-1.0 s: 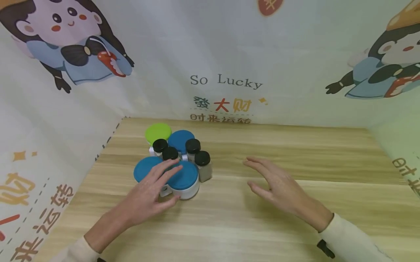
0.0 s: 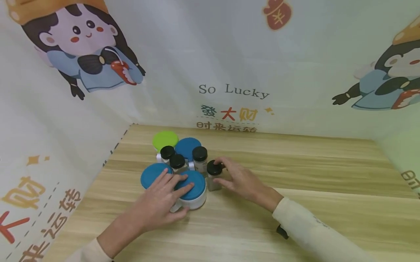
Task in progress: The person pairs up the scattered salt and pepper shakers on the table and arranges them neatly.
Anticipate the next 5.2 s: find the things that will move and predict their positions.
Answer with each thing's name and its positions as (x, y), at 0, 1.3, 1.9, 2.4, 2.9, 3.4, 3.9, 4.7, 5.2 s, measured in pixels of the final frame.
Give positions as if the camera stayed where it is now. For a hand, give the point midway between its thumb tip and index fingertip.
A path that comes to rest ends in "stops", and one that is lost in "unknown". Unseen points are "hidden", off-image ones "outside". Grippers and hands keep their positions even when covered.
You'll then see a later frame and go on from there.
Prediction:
white jar with blue lid: (192, 189) (201, 196) (220, 190) (240, 180) (262, 171) (285, 162) (300, 160) (305, 159) (301, 159)
black-capped glass shaker: (215, 175) (226, 189) (243, 185) (264, 182) (284, 172) (305, 165) (320, 162) (326, 159) (326, 160)
left hand: (188, 191) (201, 197) (218, 192) (237, 183) (255, 173) (276, 164) (290, 161) (295, 160) (276, 145)
right hand: (208, 169) (220, 184) (238, 179) (257, 176) (276, 167) (296, 160) (311, 157) (319, 151) (303, 146)

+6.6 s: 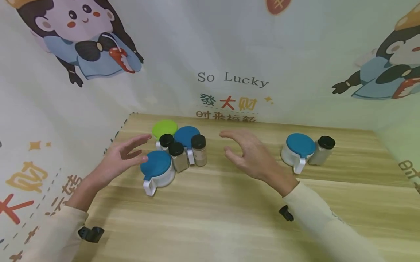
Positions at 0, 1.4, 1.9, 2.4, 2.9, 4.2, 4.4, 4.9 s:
white jar with blue lid: (157, 168) (155, 173) (155, 173) (155, 173) (160, 177) (225, 169) (230, 162) (236, 146)
black-capped glass shaker: (178, 156) (178, 158) (176, 165) (178, 172) (184, 175) (249, 171) (253, 163) (257, 151)
left hand: (148, 144) (153, 171) (154, 172) (155, 171) (160, 175) (219, 169) (224, 161) (230, 147)
right hand: (217, 141) (174, 155) (172, 160) (173, 165) (179, 167) (240, 164) (243, 156) (249, 143)

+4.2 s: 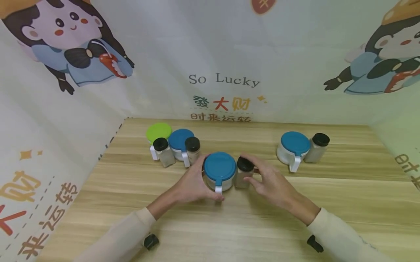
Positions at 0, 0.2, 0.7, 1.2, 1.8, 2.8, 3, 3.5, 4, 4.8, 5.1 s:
white jar with blue lid: (219, 170) (225, 163) (231, 147) (233, 145) stops
black-capped glass shaker: (244, 172) (248, 164) (252, 151) (254, 145) stops
white jar with blue lid: (180, 143) (180, 143) (180, 143) (180, 143) (180, 143) (180, 143) (180, 143) (182, 143) (186, 148) (188, 146) (195, 160)
black-capped glass shaker: (193, 150) (193, 150) (193, 150) (193, 150) (193, 150) (193, 152) (193, 152) (195, 151) (201, 149) (210, 144) (219, 158)
left hand: (214, 171) (219, 163) (225, 147) (225, 145) (225, 143) (180, 146) (180, 147) (182, 146) (186, 148) (190, 146) (197, 160)
right hand: (234, 165) (238, 157) (243, 143) (244, 139) (245, 136) (188, 148) (187, 148) (190, 147) (195, 145) (202, 143) (212, 155)

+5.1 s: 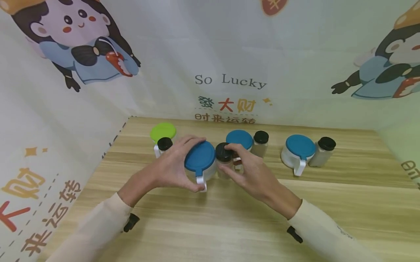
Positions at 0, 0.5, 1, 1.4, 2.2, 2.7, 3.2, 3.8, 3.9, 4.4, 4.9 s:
white jar with blue lid: (200, 161) (231, 184) (276, 194) (306, 193) (319, 191) (317, 192) (313, 191) stops
black-capped glass shaker: (224, 159) (256, 184) (300, 192) (331, 186) (344, 184) stops
left hand: (201, 161) (229, 184) (269, 191) (297, 189) (309, 189) (308, 188) (264, 177) (178, 162) (164, 154) (138, 134) (155, 125)
right hand: (217, 156) (247, 179) (290, 187) (318, 182) (330, 178) (337, 179) (297, 185) (243, 187) (232, 183) (191, 161) (166, 148)

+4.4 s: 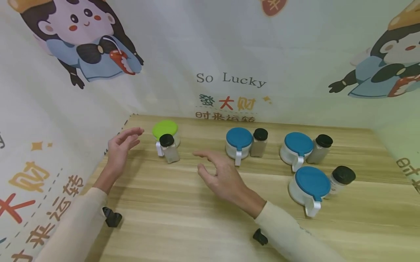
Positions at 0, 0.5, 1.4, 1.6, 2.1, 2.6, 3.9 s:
white jar with green lid: (165, 132) (165, 132) (165, 142) (165, 143) (168, 149) (172, 153) (232, 180)
black-capped glass shaker: (169, 148) (169, 148) (186, 148) (186, 147) (187, 145) (194, 148) (257, 179)
left hand: (140, 131) (157, 123) (162, 138) (162, 144) (168, 152) (172, 157) (227, 185)
right hand: (192, 156) (168, 145) (180, 144) (181, 144) (183, 143) (189, 145) (248, 176)

